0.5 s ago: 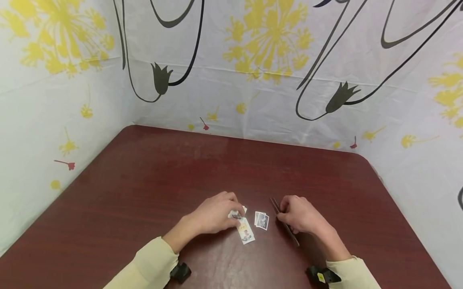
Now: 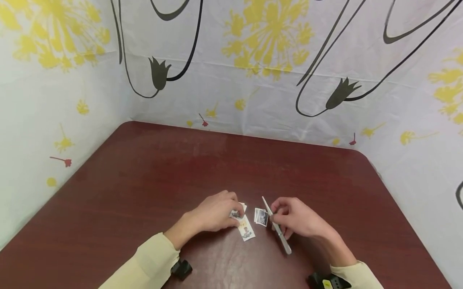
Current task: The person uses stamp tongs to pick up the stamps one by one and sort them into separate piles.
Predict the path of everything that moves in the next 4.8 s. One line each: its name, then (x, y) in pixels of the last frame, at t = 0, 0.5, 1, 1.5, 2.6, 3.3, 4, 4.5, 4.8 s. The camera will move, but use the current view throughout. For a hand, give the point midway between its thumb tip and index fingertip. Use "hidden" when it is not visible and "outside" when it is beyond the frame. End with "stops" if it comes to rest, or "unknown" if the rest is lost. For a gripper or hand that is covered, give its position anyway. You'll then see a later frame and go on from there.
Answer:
metal stamp tongs: (277, 227) (270, 259) (271, 263) (270, 265) (269, 261) (272, 257) (277, 244) (282, 238) (284, 233)
white and orange portrait stamp: (247, 230) (247, 230) (247, 230) (247, 230) (247, 226) (249, 224) (261, 207) (267, 201) (273, 197)
right hand: (276, 217) (267, 252) (269, 261) (266, 261) (266, 254) (271, 252) (276, 236) (282, 229) (284, 224)

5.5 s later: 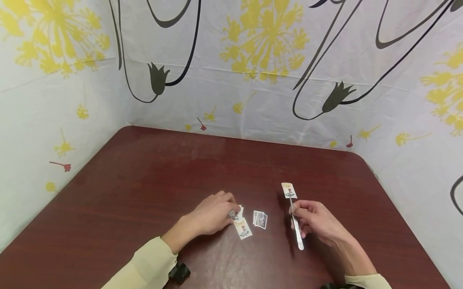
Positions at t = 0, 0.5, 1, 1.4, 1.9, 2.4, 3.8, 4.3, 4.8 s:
metal stamp tongs: (296, 222) (305, 217) (309, 206) (312, 204) (314, 199) (309, 194) (305, 187) (307, 187) (309, 188)
white and orange portrait stamp: (289, 190) (300, 187) (306, 179) (310, 179) (312, 178) (309, 175) (306, 172) stops
right hand: (295, 215) (304, 209) (308, 198) (312, 197) (313, 193) (309, 189) (306, 183) stops

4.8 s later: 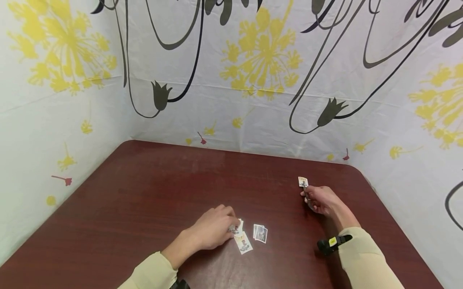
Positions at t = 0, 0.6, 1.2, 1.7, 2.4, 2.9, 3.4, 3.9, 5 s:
metal stamp tongs: (307, 198) (311, 199) (303, 206) (293, 217) (277, 231) (267, 248) (260, 255) (255, 255) (256, 254)
left hand: (240, 232) (240, 231) (241, 230) (237, 223) stops
right hand: (307, 194) (310, 196) (301, 203) (290, 211) (275, 225) (263, 242) (256, 252) stops

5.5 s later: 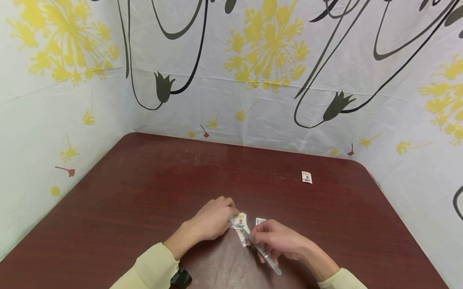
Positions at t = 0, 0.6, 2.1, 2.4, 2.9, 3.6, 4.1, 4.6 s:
metal stamp tongs: (259, 249) (255, 251) (256, 251) (256, 251) (258, 249) (261, 249) (264, 244) (267, 241)
white and orange portrait stamp: (240, 222) (240, 223) (241, 224) (241, 224) (242, 223) (244, 223) (248, 218) (252, 214)
right hand: (256, 246) (253, 247) (252, 245) (253, 245) (254, 244) (256, 242) (260, 238) (263, 234)

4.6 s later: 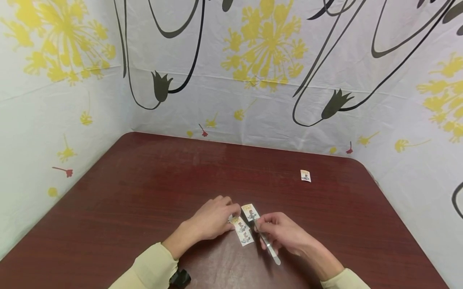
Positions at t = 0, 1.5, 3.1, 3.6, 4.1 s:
metal stamp tongs: (265, 240) (279, 232) (292, 220) (297, 217) (301, 215)
white and orange portrait stamp: (251, 213) (267, 204) (287, 194) (292, 192) (298, 191)
right hand: (262, 233) (275, 223) (291, 211) (295, 209) (300, 208)

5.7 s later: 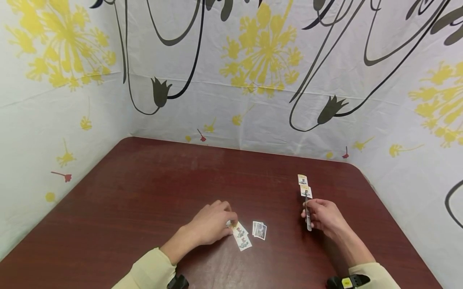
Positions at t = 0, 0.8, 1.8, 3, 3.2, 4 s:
metal stamp tongs: (307, 213) (311, 210) (310, 203) (307, 198) (308, 196) (302, 194)
white and orange portrait stamp: (306, 192) (310, 191) (311, 185) (310, 184) stops
right hand: (309, 204) (313, 202) (313, 197) (311, 193) (311, 192) (306, 189)

